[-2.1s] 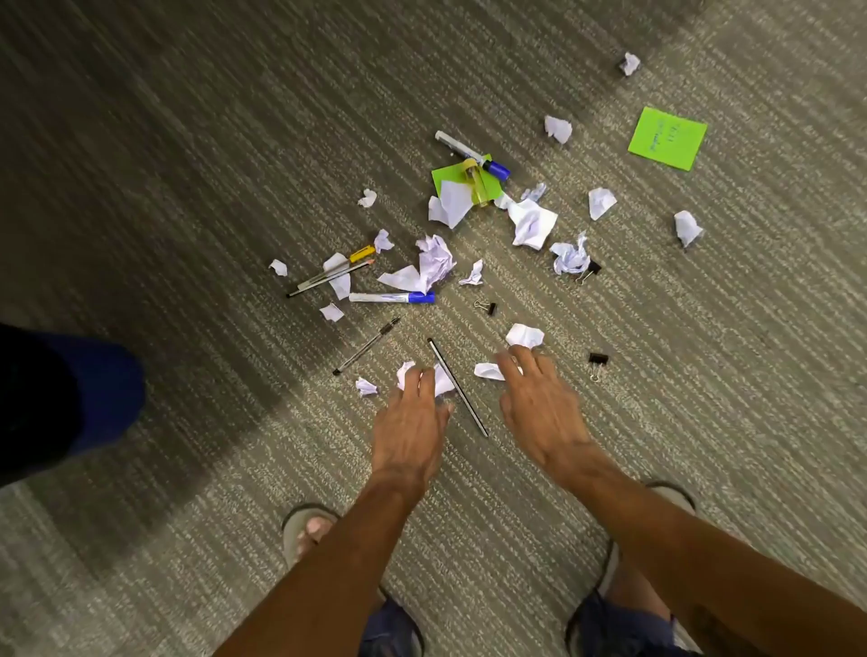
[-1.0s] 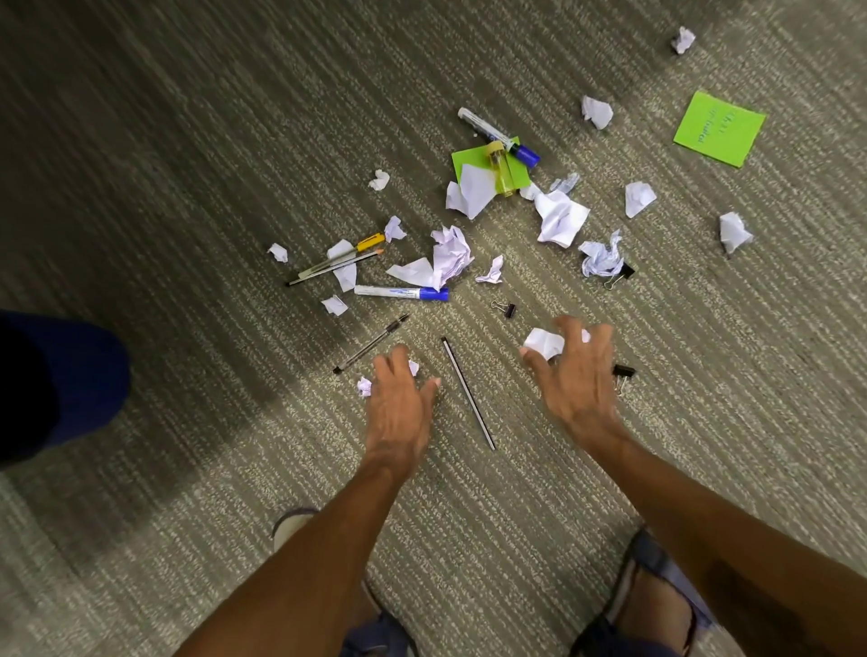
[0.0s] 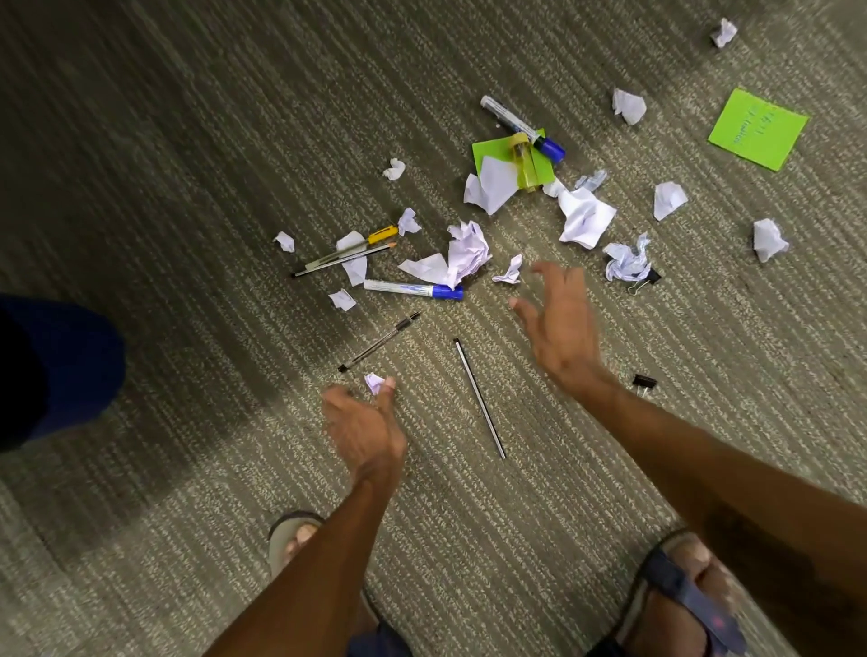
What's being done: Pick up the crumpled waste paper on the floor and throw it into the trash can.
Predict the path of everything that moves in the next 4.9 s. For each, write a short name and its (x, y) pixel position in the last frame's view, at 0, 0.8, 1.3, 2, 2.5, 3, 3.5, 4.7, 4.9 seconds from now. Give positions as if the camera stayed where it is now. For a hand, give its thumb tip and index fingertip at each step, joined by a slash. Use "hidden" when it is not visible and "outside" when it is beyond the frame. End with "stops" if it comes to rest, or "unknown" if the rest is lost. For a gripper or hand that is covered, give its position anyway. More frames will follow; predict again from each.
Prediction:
large crumpled white paper: (467, 251) (467, 251) (482, 246) (405, 232) (447, 208) (383, 171) (480, 235) (559, 220) (652, 219)
folded white paper strip: (352, 257) (352, 257) (352, 257) (352, 257) (352, 257) (352, 253) (297, 294) (353, 213) (455, 213)
crumpled paper scrap: (511, 271) (512, 235) hidden hidden hidden hidden hidden hidden hidden
folded white paper piece: (492, 184) (492, 184) (492, 184) (492, 184) (492, 184) (492, 184) (492, 184) (545, 215) hidden
left hand: (392, 388)/(353, 382) (411, 267)/(405, 257) (443, 260)/(440, 257) (356, 293)/(318, 284) (342, 285)/(319, 285) (360, 262)/(328, 263) (301, 309)/(291, 299) (369, 223)/(360, 223) (463, 218)/(451, 214)
right hand: (510, 299)/(528, 266) (489, 231)/(499, 229) (469, 255)/(492, 235) (418, 242)/(394, 214) (445, 224)/(440, 210) (389, 183)/(384, 173) (470, 250)/(476, 243) (540, 226)/(555, 211) (634, 224)/(642, 197)

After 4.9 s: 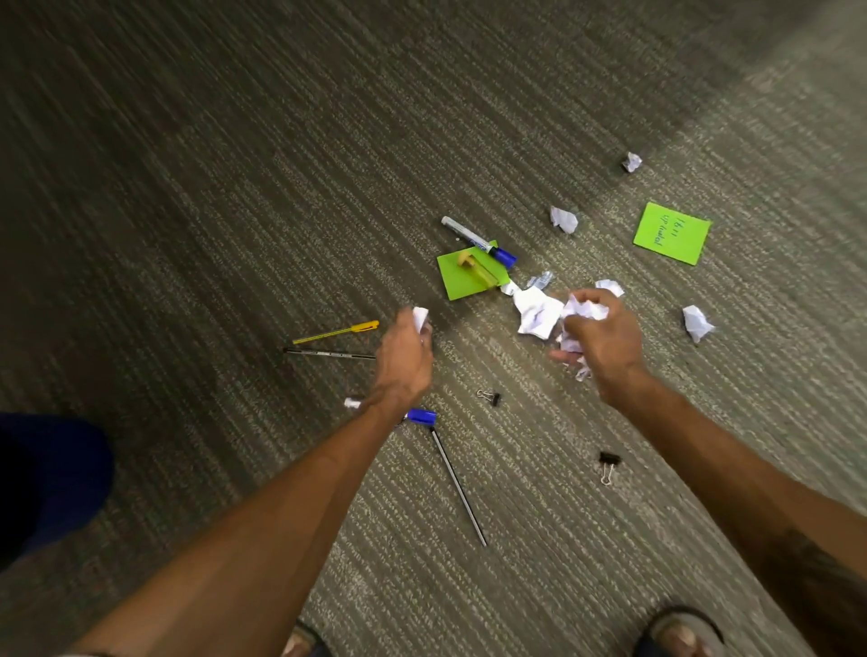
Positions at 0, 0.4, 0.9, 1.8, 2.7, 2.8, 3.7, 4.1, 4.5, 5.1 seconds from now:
large crumpled white paper: (583, 320) (614, 340) (572, 344) (604, 287) (531, 279) (532, 280) (684, 317) (674, 294) (655, 171) (612, 166)
creased white paper sheet: (538, 312) (538, 312) (540, 311) (518, 289) (446, 256) (443, 265) (573, 211) (571, 218) (519, 242) (491, 220)
left hand: (426, 324)/(416, 320) (532, 319)/(532, 285) (541, 327)/(527, 296) (492, 284)/(505, 272) (457, 261)/(454, 268) (456, 267)/(454, 279) (595, 226)/(561, 199) (577, 233)/(560, 220) (533, 238)/(527, 249) (500, 217)/(497, 231)
right hand: (569, 323)/(573, 301) (598, 344)/(609, 324) (562, 354)/(577, 324) (590, 295)/(608, 278) (518, 295)/(526, 269) (523, 294)/(528, 272) (666, 321)/(684, 310) (663, 292)/(672, 290) (648, 176)/(651, 163) (627, 169)/(628, 162)

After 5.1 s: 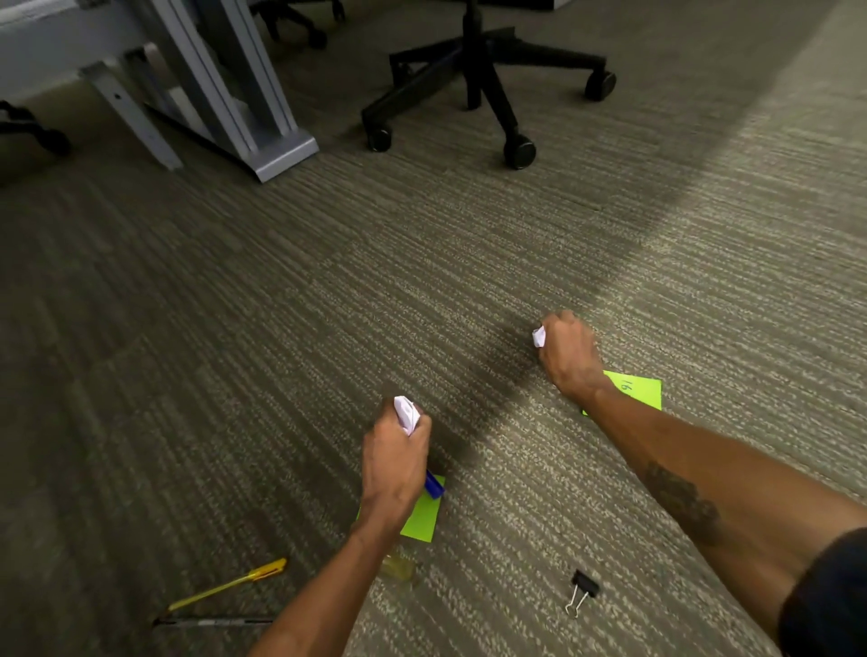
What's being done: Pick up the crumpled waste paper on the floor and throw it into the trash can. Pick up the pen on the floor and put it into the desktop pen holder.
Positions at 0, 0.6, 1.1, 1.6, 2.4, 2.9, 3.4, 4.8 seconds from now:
large crumpled white paper: (539, 336) (467, 393) hidden hidden hidden hidden hidden hidden
creased white paper sheet: (406, 415) (288, 427) hidden hidden hidden hidden hidden hidden
white marker with blue cap: (429, 482) (429, 482) (429, 482) (429, 482) (429, 482) (429, 482) (429, 482) (393, 448)
left hand: (415, 412)/(414, 427) (307, 418)/(316, 434) unknown
right hand: (554, 338)/(554, 330) (440, 394)/(444, 367) unknown

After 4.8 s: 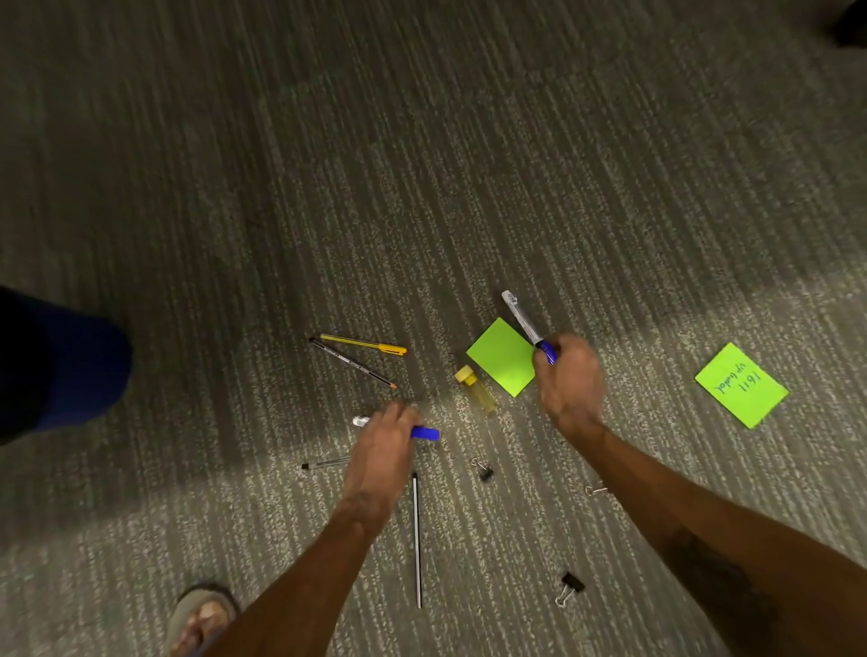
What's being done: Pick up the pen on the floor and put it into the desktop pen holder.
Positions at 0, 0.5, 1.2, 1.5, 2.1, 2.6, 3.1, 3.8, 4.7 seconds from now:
white marker with blue cap: (404, 428) (466, 329) hidden hidden hidden hidden hidden hidden hidden
white marker with blue cap: (530, 326) (547, 342) hidden hidden hidden hidden hidden hidden hidden
left hand: (410, 430)/(425, 413) (475, 344)/(482, 304) unknown
right hand: (545, 350)/(548, 351) (553, 353)/(539, 323) unknown

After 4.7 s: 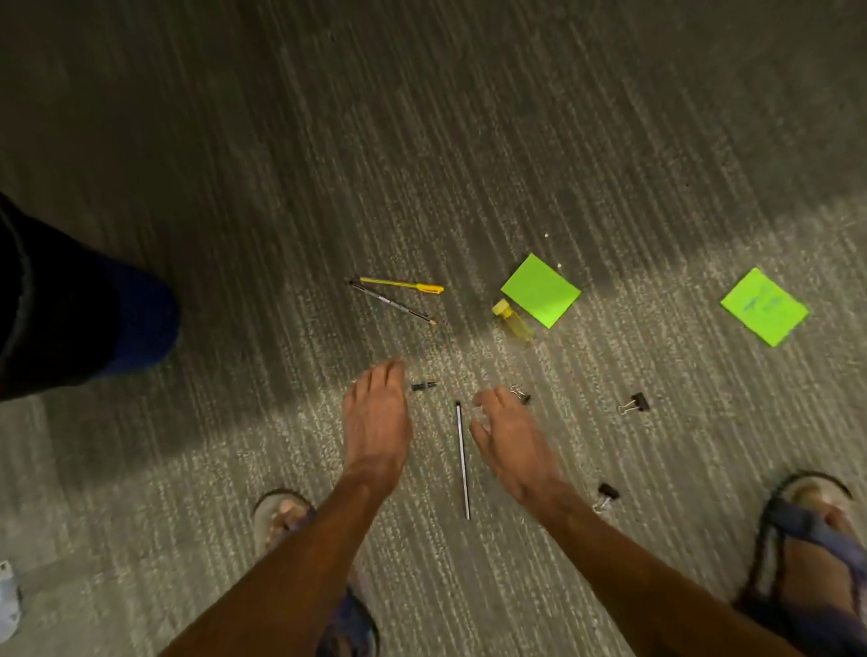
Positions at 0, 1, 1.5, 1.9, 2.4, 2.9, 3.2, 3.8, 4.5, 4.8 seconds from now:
black and silver striped pencil: (463, 459) (475, 394) (481, 152) hidden hidden hidden hidden hidden hidden hidden
sharpened dark striped pencil: (393, 302) (413, 312) (453, 272) outside hidden hidden hidden hidden hidden hidden
left hand: (391, 399)/(398, 353) (405, 313)/(413, 306) (454, 243)/(461, 229) unknown
right hand: (475, 423)/(472, 404) (469, 431)/(455, 424) (473, 254)/(460, 234) outside unknown

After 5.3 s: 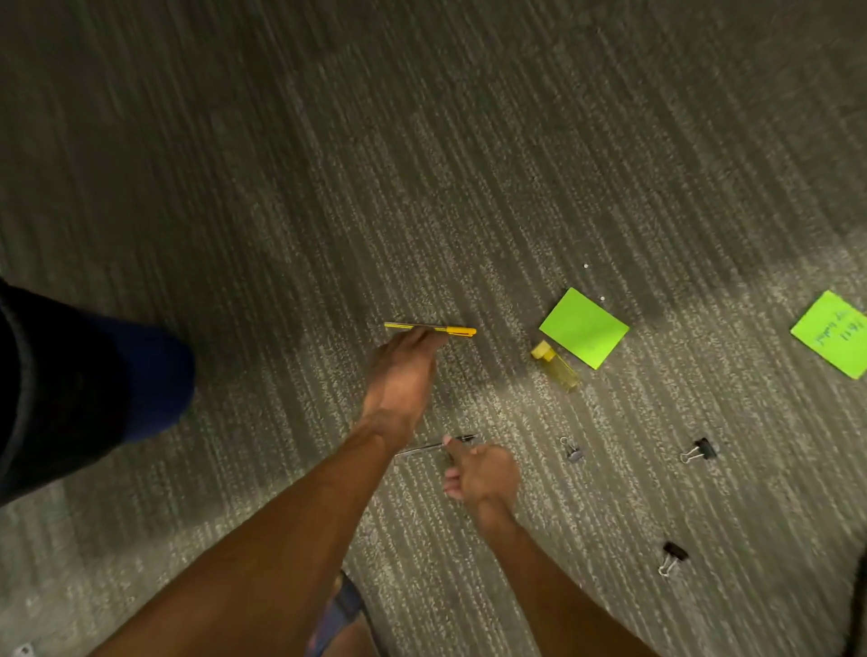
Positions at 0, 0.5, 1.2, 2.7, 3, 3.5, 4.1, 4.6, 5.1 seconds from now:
yellow ballpoint pen: (431, 328) (442, 334) (524, 296) hidden hidden hidden hidden hidden hidden
clear pen with black cap: (433, 446) (456, 428) (563, 305) hidden hidden hidden hidden hidden hidden
left hand: (426, 354)/(447, 327) (427, 328)/(438, 320) (493, 324)/(517, 300) unknown
right hand: (448, 442)/(455, 464) (469, 415)/(467, 422) (518, 320)/(514, 304) unknown

